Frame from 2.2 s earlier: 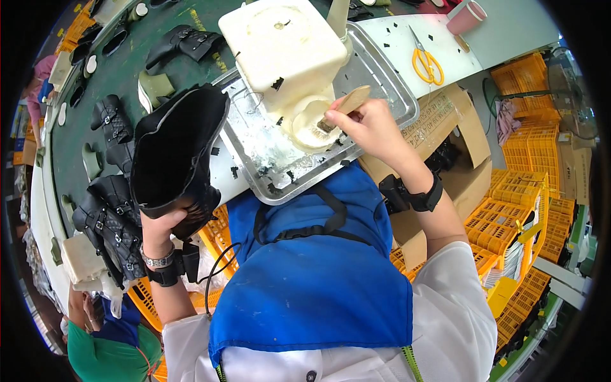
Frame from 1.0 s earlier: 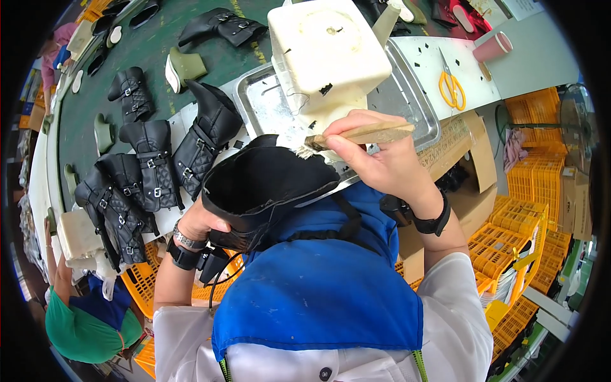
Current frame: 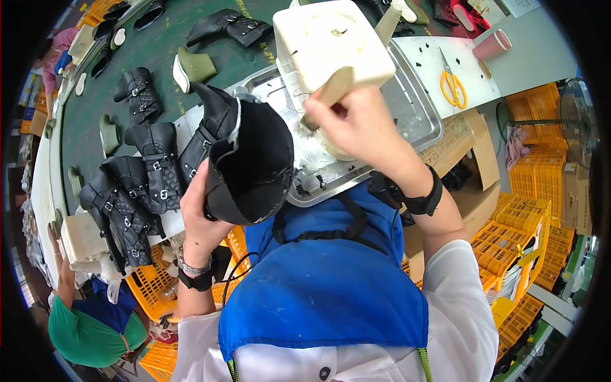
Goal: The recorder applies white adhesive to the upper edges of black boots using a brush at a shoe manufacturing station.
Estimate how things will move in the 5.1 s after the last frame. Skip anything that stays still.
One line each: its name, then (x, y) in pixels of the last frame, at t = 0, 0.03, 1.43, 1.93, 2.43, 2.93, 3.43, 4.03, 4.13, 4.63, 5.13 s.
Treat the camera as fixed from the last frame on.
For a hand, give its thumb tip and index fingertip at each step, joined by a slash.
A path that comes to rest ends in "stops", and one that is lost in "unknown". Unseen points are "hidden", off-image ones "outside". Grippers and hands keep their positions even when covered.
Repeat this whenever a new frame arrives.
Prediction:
wooden-handled glue brush: (325, 99) (331, 95) (316, 120) (324, 109) (315, 147) (307, 141) (336, 148) (310, 123) (304, 127) (311, 119) (398, 27)
black buckled boot: (248, 162) (249, 165) (233, 145) (237, 146) (231, 140) (190, 157) (178, 119) (209, 117) (207, 118) (209, 116) (212, 160)
left hand: (243, 204)/(209, 158) (243, 203)/(210, 158) (236, 179)/(200, 143) (238, 186)/(205, 149) (232, 179)/(194, 144) (182, 184)/(174, 149) (212, 165)/(163, 131) (225, 157)/(179, 139) (220, 154)/(177, 141) (219, 161)/(175, 133) (180, 198)/(204, 149)
right hand: (310, 110)/(315, 107) (314, 103)/(319, 101) (294, 127)/(297, 126) (301, 110)/(302, 108) (291, 152)/(292, 150) (305, 149)/(303, 141) (331, 154)/(330, 154) (287, 131)/(290, 129) (283, 131)/(285, 135) (294, 122)/(291, 121) (414, 9)/(387, 13)

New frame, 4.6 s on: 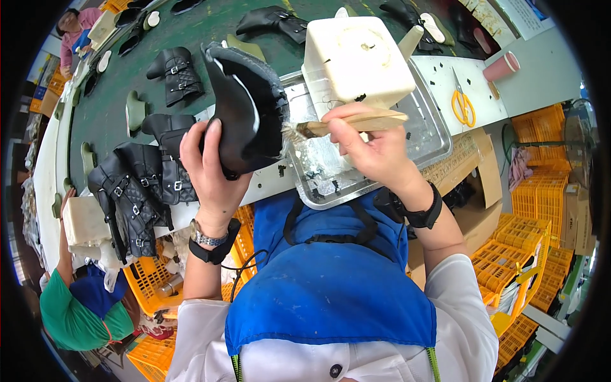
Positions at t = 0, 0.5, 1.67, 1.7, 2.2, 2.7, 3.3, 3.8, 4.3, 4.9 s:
wooden-handled glue brush: (347, 124) (430, 52) (311, 140) (310, 137) (325, 105) (429, 96) (461, 128) (470, 125) (478, 119) (486, 139)
black buckled boot: (245, 110) (241, 153) (293, 201) (291, 199) (287, 193) (239, 163) (143, 138) (69, 89) (113, 105) (121, 115)
left hand: (246, 156)/(213, 120) (204, 187)/(230, 144) (249, 210)/(277, 176) (250, 210)/(277, 176) (249, 213)/(271, 179) (188, 201)/(244, 164) (114, 172)/(147, 116) (80, 81)/(68, 87) (119, 120)/(108, 114) (152, 161)/(162, 146)
right hand: (333, 125)/(328, 123) (445, 38)/(421, 39) (296, 156)/(299, 148) (292, 155)/(295, 148) (314, 127)/(320, 123) (418, 90)/(411, 94) (471, 122)/(460, 121) (483, 121)/(473, 118) (477, 104)/(464, 119) (499, 137)/(490, 133)

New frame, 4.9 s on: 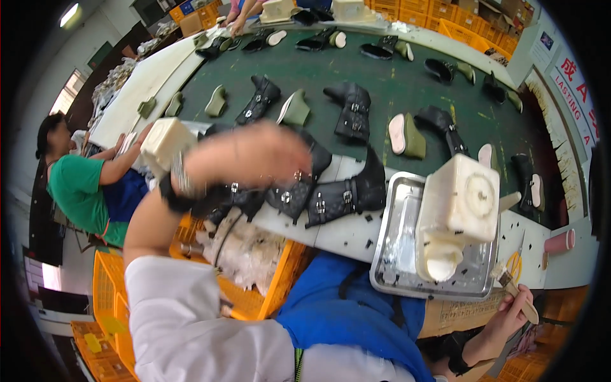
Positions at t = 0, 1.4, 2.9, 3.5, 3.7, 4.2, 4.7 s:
wooden-handled glue brush: (515, 292) (500, 285) (514, 259) (518, 272) (518, 267) (509, 275) (499, 280)
black buckled boot: (346, 196) (346, 196) (346, 196) (346, 196) (346, 196) (346, 196) (357, 183)
left hand: (293, 175)/(306, 170) (291, 320)/(301, 303) (279, 326)/(283, 322) (337, 202)/(338, 164) (338, 209)/(324, 173) (354, 204)/(337, 166) (351, 215)/(344, 166)
right hand: (524, 294)/(519, 289) (506, 285)/(502, 282) (518, 255)/(515, 249) (514, 280)/(518, 271) (517, 276)/(519, 268) (508, 278)/(511, 269) (497, 282)/(501, 274)

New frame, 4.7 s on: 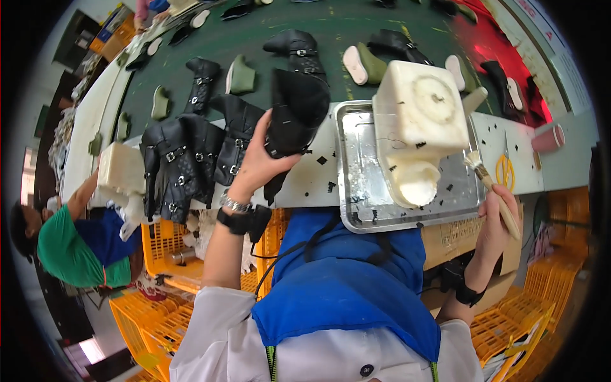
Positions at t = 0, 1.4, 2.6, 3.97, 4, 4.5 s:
wooden-handled glue brush: (493, 193) (463, 188) (429, 160) (417, 148) (418, 150) (405, 167)
black buckled boot: (294, 124) (335, 204) (347, 209) (343, 192) (343, 190) (329, 151)
left hand: (298, 159)/(277, 112) (292, 191)/(316, 153) (311, 258)/(331, 184) (320, 237)/(331, 179) (320, 236)/(331, 177) (323, 191)/(322, 145)
right hand: (491, 195)/(494, 185) (452, 180)/(449, 184) (408, 155)/(409, 155) (394, 141)/(398, 141) (393, 142)/(398, 142) (389, 160)/(388, 164)

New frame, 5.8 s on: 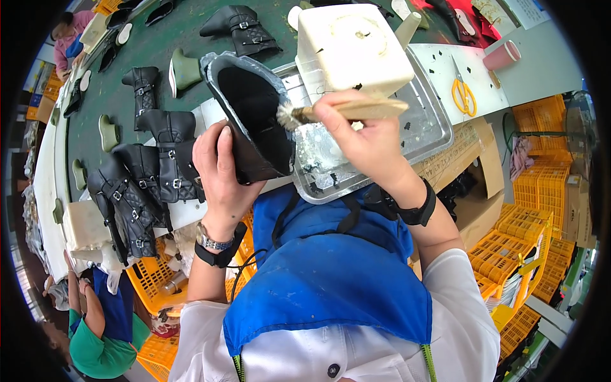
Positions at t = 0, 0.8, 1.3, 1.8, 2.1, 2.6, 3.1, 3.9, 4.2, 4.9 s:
wooden-handled glue brush: (344, 112) (348, 109) (333, 143) (330, 139) (321, 150) (362, 154) (314, 105) (349, 110) (325, 100) (451, 112)
black buckled boot: (250, 119) (264, 128) (187, 131) (179, 125) (186, 125) (241, 159) (290, 192) (285, 185) (291, 186) (194, 116)
left hand: (262, 166)/(228, 125) (264, 174)/(246, 134) (137, 156)/(174, 104) (145, 158)/(158, 124) (153, 150)/(157, 123) (171, 142)/(193, 127) (240, 149)/(275, 140) (231, 173)/(265, 146) (236, 180)/(272, 146) (173, 139)/(189, 120)
right hand: (320, 107)/(320, 105) (321, 108)/(324, 106) (328, 144)/(325, 136) (326, 143)/(323, 142) (314, 154)/(313, 151) (358, 157)/(354, 156) (299, 109)/(302, 113) (333, 117)/(342, 127) (306, 107)/(318, 118) (464, 106)/(450, 104)

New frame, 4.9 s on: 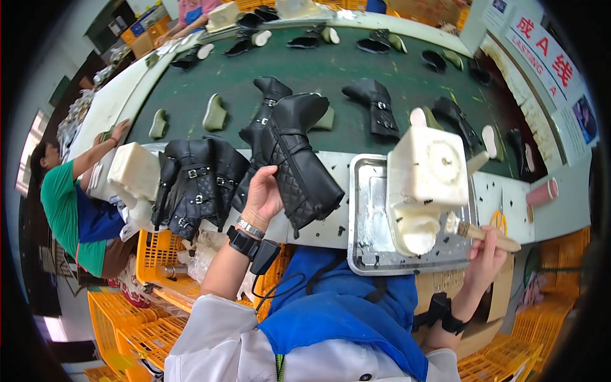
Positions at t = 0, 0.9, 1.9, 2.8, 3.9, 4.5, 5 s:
wooden-handled glue brush: (482, 234) (472, 228) (444, 238) (426, 227) (447, 249) (458, 245) (470, 245)
black buckled boot: (298, 158) (171, 64) (191, 112) (204, 112) (198, 115) stops
black buckled boot: (193, 184) (193, 184) (193, 184) (193, 184) (193, 184) (287, 187) (323, 233)
left hand: (275, 166)/(293, 158) (164, 87)/(163, 77) (157, 107)/(153, 89) (198, 141)/(205, 133) (214, 165)/(181, 139) (275, 225)/(276, 171) (321, 245)/(333, 209)
right hand: (492, 231)/(483, 228) (480, 226)/(472, 224) (452, 233)/(445, 232) (427, 220)/(418, 228) (452, 246)/(446, 242) (465, 241)/(457, 234) (479, 243)/(472, 237)

